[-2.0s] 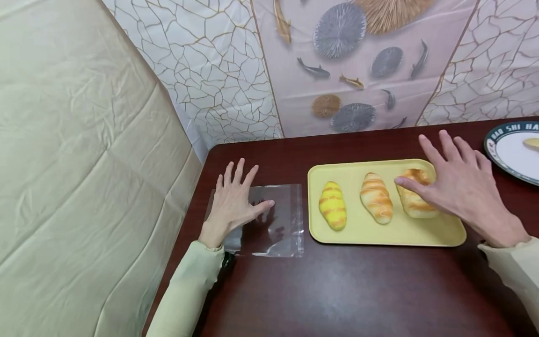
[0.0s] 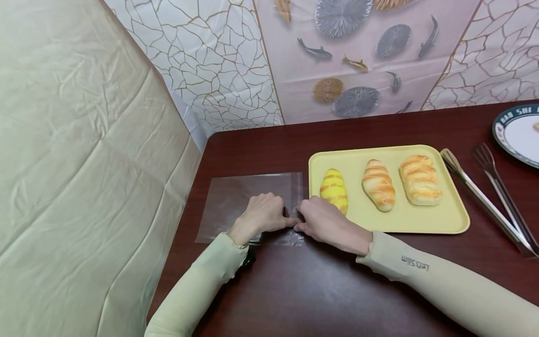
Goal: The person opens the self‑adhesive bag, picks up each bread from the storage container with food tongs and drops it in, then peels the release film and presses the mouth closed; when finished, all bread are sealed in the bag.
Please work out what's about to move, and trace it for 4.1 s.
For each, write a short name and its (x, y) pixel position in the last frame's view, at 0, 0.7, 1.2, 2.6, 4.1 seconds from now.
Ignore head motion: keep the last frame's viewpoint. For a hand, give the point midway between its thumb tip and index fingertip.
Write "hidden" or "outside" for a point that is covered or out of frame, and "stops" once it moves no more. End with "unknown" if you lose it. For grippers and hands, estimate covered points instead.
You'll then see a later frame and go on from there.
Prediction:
right hand: (304, 226) (307, 226) (307, 226) (293, 209) (310, 231)

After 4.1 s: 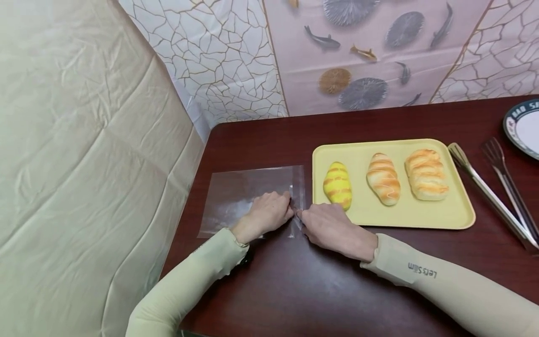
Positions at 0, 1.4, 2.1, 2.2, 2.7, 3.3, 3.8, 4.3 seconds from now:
left hand: (291, 206) (293, 203) (294, 204) (293, 205) (294, 209) (290, 205) (288, 205) (273, 191)
right hand: (313, 225) (312, 226) (311, 225) (311, 226) (309, 220) (299, 201) (297, 201) (288, 201)

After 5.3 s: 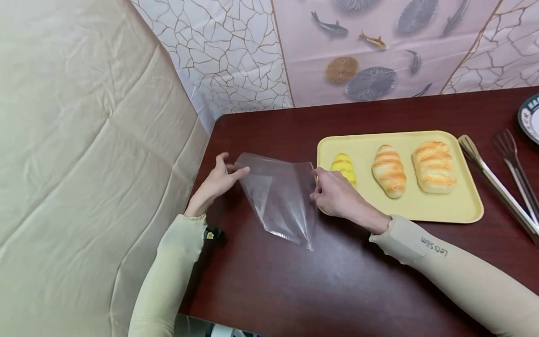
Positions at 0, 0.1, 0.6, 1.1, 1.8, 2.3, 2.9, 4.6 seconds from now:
clear self-adhesive plastic bag: (278, 197) (280, 195) (267, 191) (263, 204) (262, 204) (261, 198) (262, 201) (262, 190)
right hand: (317, 184) (316, 185) (315, 193) (313, 191) (322, 224) (318, 219) (304, 214) unknown

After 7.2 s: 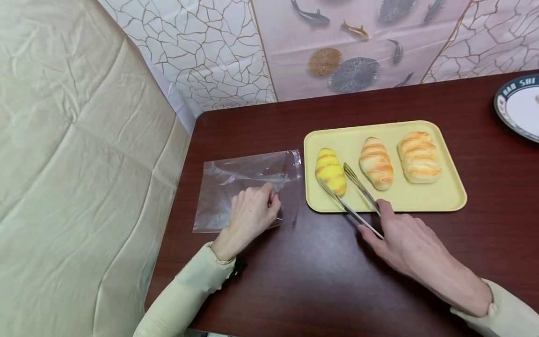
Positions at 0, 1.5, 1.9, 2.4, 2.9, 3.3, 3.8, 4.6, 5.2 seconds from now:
metal food tongs: (359, 203) (342, 208) (326, 205) (316, 200) (313, 195) (305, 196) stops
small yellow striped bread: (331, 173) (304, 184) (290, 186) (282, 187) (279, 184) (275, 188) (276, 182) (275, 179) (270, 185)
right hand: (374, 221) (372, 235) (357, 225) (346, 217) (342, 211) (335, 211) stops

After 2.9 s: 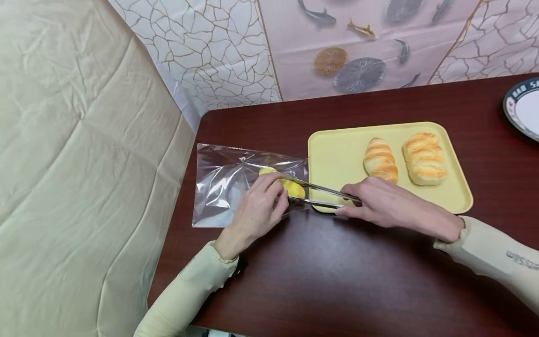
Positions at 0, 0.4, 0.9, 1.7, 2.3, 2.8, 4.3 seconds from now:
metal food tongs: (317, 195) (309, 196) (315, 195) (315, 194) (312, 197) (305, 192) (300, 191)
small yellow striped bread: (283, 183) (279, 187) (280, 182) (279, 178) (274, 184) (264, 181) (260, 176)
left hand: (287, 194) (284, 193) (284, 192) (284, 204) (286, 195) (292, 199) (290, 203)
right hand: (346, 211) (339, 211) (341, 213) (339, 212) (338, 212) (333, 207) (326, 209)

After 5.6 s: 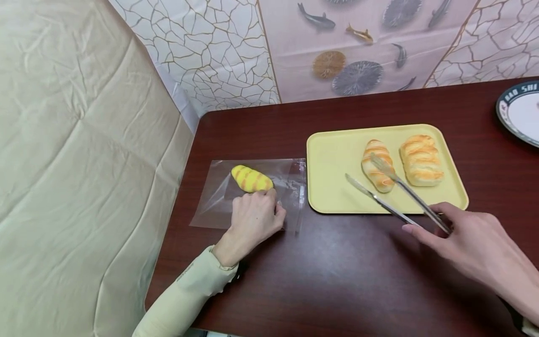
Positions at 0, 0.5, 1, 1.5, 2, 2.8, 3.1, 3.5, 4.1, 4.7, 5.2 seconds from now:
metal food tongs: (401, 198) (409, 201) (412, 200) (405, 199) (364, 221) (332, 208) (328, 204) (317, 204) (309, 204) (312, 207) (302, 205)
orange striped croissant bread: (378, 166) (378, 166) (379, 164) (370, 162) (313, 197) (288, 200) (284, 191) (273, 191) (265, 195) (250, 205) (243, 198)
left hand: (277, 207) (275, 208) (275, 209) (275, 209) (274, 208) (274, 201) (275, 200) (281, 201) (282, 200) (285, 200) (290, 202)
right hand: (417, 223) (431, 228) (429, 226) (427, 226) (391, 243) (366, 220) (359, 219) (345, 219) (339, 218) (349, 221) (334, 221)

